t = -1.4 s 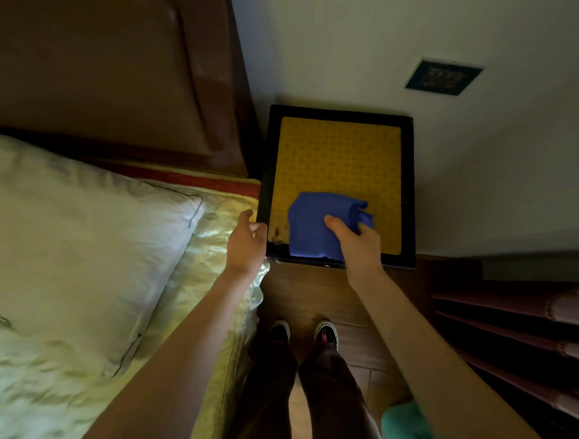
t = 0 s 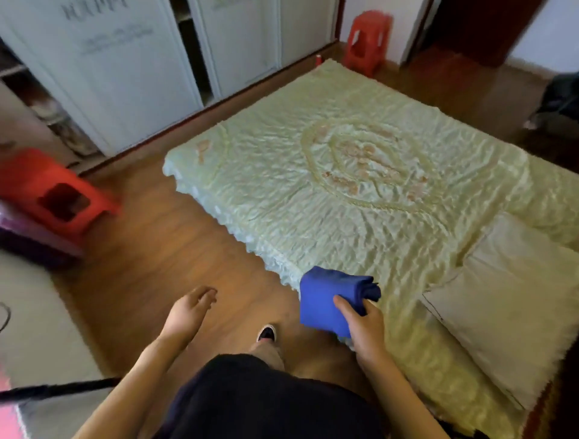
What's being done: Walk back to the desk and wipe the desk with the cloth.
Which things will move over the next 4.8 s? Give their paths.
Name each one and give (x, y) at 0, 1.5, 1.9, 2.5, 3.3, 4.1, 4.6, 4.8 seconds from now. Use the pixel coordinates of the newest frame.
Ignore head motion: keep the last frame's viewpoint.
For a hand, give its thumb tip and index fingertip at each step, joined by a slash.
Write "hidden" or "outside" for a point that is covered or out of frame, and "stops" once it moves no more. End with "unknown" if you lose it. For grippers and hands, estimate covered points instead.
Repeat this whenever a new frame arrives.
blue folded cloth: (333, 299) (93, 94) (99, 73) (151, 64) (213, 11) outside outside outside
left hand: (211, 292)/(219, 294) (4, 141)/(20, 154) (17, 94)/(21, 97) (100, 51)/(105, 56) (182, 10)/(182, 11) outside outside outside
right hand: (335, 300)/(337, 298) (95, 90)/(96, 90) (99, 68)/(105, 71) (150, 57)/(159, 67) (215, 9)/(214, 11) outside outside outside

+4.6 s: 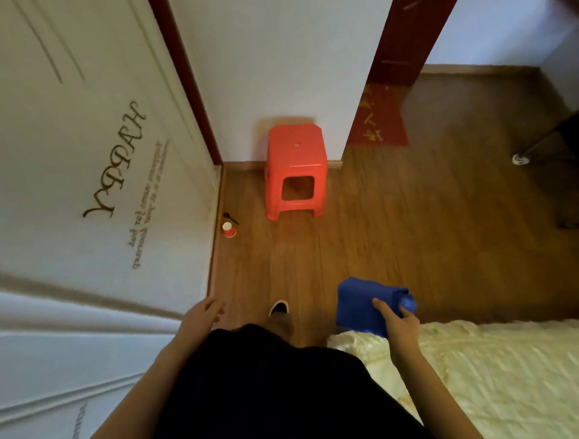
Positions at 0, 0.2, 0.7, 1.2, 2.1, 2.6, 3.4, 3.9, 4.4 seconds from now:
blue folded cloth: (370, 306) (401, 268) (458, 182) (492, 100) outside outside outside outside outside
left hand: (221, 304)/(227, 310) (266, 218)/(272, 223) (341, 147)/(343, 152) (387, 90)/(391, 95) (507, 20)/(508, 25) (550, 3)/(552, 7) outside outside outside
right hand: (374, 300)/(380, 300) (409, 261)/(413, 266) (469, 173)/(472, 185) (499, 95)/(499, 101) outside outside outside outside outside

